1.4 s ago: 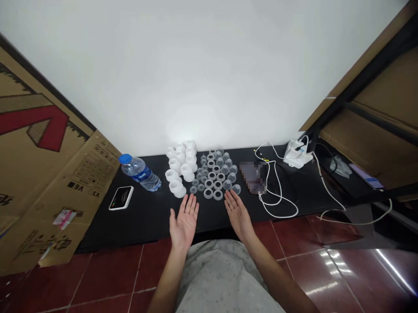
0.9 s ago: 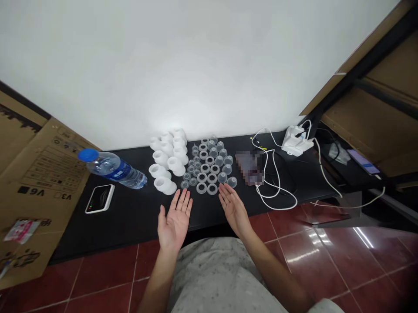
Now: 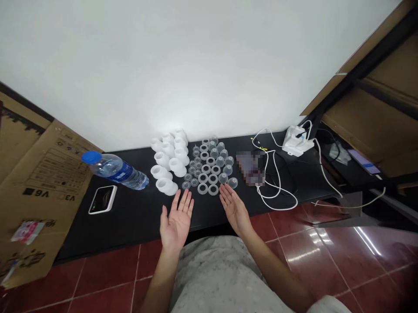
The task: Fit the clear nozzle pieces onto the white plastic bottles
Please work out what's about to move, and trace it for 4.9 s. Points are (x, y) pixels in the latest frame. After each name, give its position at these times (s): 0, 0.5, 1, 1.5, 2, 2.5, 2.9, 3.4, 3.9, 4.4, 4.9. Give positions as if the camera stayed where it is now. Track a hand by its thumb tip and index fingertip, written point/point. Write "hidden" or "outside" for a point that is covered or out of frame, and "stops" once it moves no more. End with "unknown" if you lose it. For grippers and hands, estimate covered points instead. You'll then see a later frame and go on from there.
translucent screw collar ring: (202, 189) (202, 189) (202, 189) (202, 189) (202, 189) (202, 192) (192, 198) (190, 199) (191, 201) (193, 203) (196, 206)
clear silicone nozzle: (195, 183) (195, 183) (195, 183) (195, 183) (195, 183) (195, 183) (195, 183) (194, 183) (202, 199) (203, 199) (204, 202)
left hand: (164, 204)/(180, 190) (164, 204)/(180, 190) (165, 204)/(182, 190) (190, 206)/(188, 193) (204, 201)/(198, 186) (201, 197)/(203, 194) (191, 205)/(193, 200) (189, 205)/(190, 203) (192, 205)/(191, 205) (194, 209)/(190, 199) (196, 212)/(196, 201)
right hand: (234, 193)/(227, 185) (234, 193)/(227, 185) (234, 192)/(227, 185) (235, 193)/(227, 185) (234, 194)/(227, 186) (229, 197)/(224, 191) (212, 207)/(211, 199) (195, 181)/(193, 180) (205, 200)/(203, 200) (205, 204)/(202, 198) (205, 206)/(200, 201)

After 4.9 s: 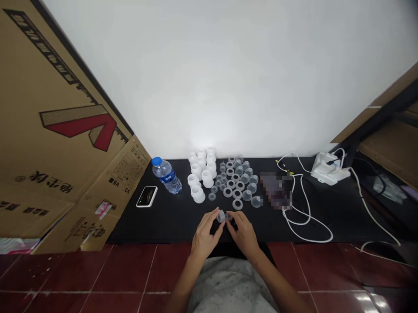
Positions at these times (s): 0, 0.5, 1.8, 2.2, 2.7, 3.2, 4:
left hand: (220, 223)/(222, 211) (217, 224)/(223, 210) (217, 219)/(222, 217) (218, 221)/(224, 220) (216, 220)/(221, 218) (217, 222)/(221, 219) (214, 216)/(218, 214)

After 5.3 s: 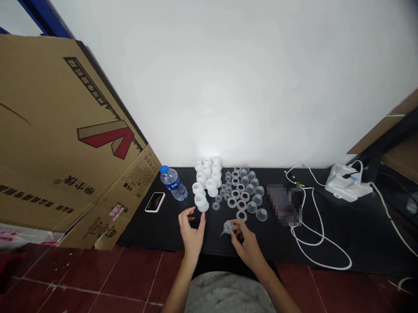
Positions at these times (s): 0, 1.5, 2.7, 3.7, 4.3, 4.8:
clear silicone nozzle: (223, 232) (237, 224) (236, 227) (239, 228) (241, 232) (237, 233)
white plastic bottle: (202, 203) (211, 215) (215, 222) (217, 224) (221, 225) (216, 229)
left hand: (202, 214)/(196, 209) (204, 217)/(201, 208) (208, 220)/(206, 211) (212, 226)/(209, 213) (214, 229)/(212, 214) (213, 226)/(212, 218)
right hand: (233, 233)/(231, 223) (239, 226)/(238, 227) (238, 228)/(237, 229) (236, 232)/(239, 218) (232, 237)/(236, 223) (230, 238)/(230, 226)

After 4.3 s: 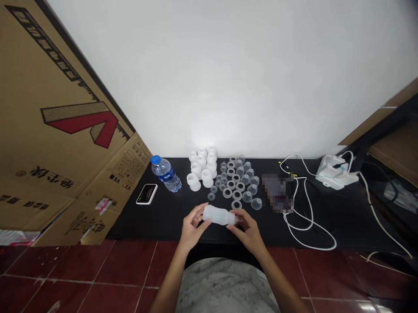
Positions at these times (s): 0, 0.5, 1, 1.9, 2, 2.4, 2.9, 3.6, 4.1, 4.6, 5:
translucent screw collar ring: (231, 219) (227, 221) (225, 222) (219, 223) (217, 223) (220, 225) (227, 217) (232, 210) (229, 208) stops
clear silicone nozzle: (237, 221) (233, 222) (231, 223) (225, 224) (224, 223) (226, 225) (233, 217) (237, 208) stops
white plastic bottle: (217, 215) (212, 219) (210, 222) (206, 224) (205, 223) (207, 224) (214, 218) (219, 215) (215, 213) stops
clear dome cap: (257, 203) (257, 203) (257, 203) (257, 203) (257, 203) (257, 203) (257, 203) (257, 203) (256, 204) (244, 215) (250, 210)
left hand: (210, 219)/(208, 204) (209, 217)/(208, 208) (213, 221)/(211, 216) (199, 213)/(206, 220) (197, 212)/(205, 220) (199, 211)/(207, 222) (207, 213)/(212, 213) (219, 222)/(217, 208) (213, 218)/(209, 207) stops
right hand: (228, 226)/(231, 213) (225, 228)/(226, 216) (224, 228)/(224, 220) (217, 231)/(218, 218) (216, 231)/(217, 219) (216, 234)/(217, 220) (224, 220)/(224, 213) (241, 213)/(235, 208) (258, 205)/(260, 198) (244, 214)/(246, 214) (258, 205)/(258, 209)

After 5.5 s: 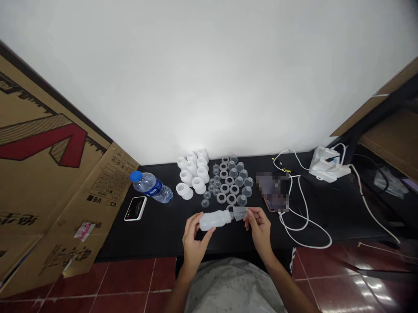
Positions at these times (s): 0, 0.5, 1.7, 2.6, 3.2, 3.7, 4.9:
translucent screw collar ring: (227, 217) (229, 217) (230, 211) (229, 212) (232, 218) (233, 221) (208, 225)
clear silicone nozzle: (233, 215) (235, 215) (237, 209) (235, 211) (239, 216) (240, 220) hidden
clear dome cap: (240, 213) (237, 214) (235, 210) (233, 211) (238, 216) (239, 220) (208, 223)
left hand: (210, 227)/(203, 215) (212, 228)/(205, 216) (209, 226)/(203, 212) (207, 228)/(205, 218) (211, 229)/(205, 216) (213, 232)/(207, 220) (212, 228)/(208, 224)
right hand: (248, 211)/(247, 212) (245, 212)/(243, 212) (243, 213)/(240, 209) (237, 218)/(237, 214) (241, 216)/(240, 212) (242, 216)/(245, 221) (242, 213)/(238, 216)

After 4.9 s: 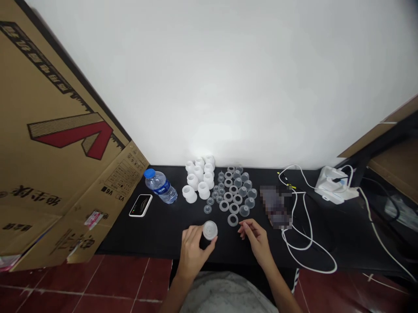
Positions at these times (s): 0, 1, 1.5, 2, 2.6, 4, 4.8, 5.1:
translucent screw collar ring: (210, 230) (172, 211) stops
white plastic bottle: (210, 232) (175, 212) stops
clear dome cap: (210, 229) (170, 208) stops
translucent screw collar ring: (233, 220) (233, 220) (233, 220) (233, 220) (230, 222) (222, 222) (211, 225) (214, 216)
clear silicone nozzle: (208, 209) (208, 209) (208, 209) (208, 209) (208, 209) (208, 209) (223, 216) (224, 218)
left hand: (212, 235)/(209, 230) (184, 221)/(170, 217) (224, 236)/(235, 241) (224, 240)/(234, 240) (205, 214)/(205, 206) (219, 232)/(223, 225) (211, 230)/(211, 220) (213, 223)/(210, 213)
right hand: (244, 222)/(240, 226) (237, 226)/(235, 229) (226, 253)/(230, 267) (220, 246)/(228, 266) (232, 231)/(228, 227) (225, 211)/(221, 212) (225, 217)/(221, 217) (225, 223)/(225, 218)

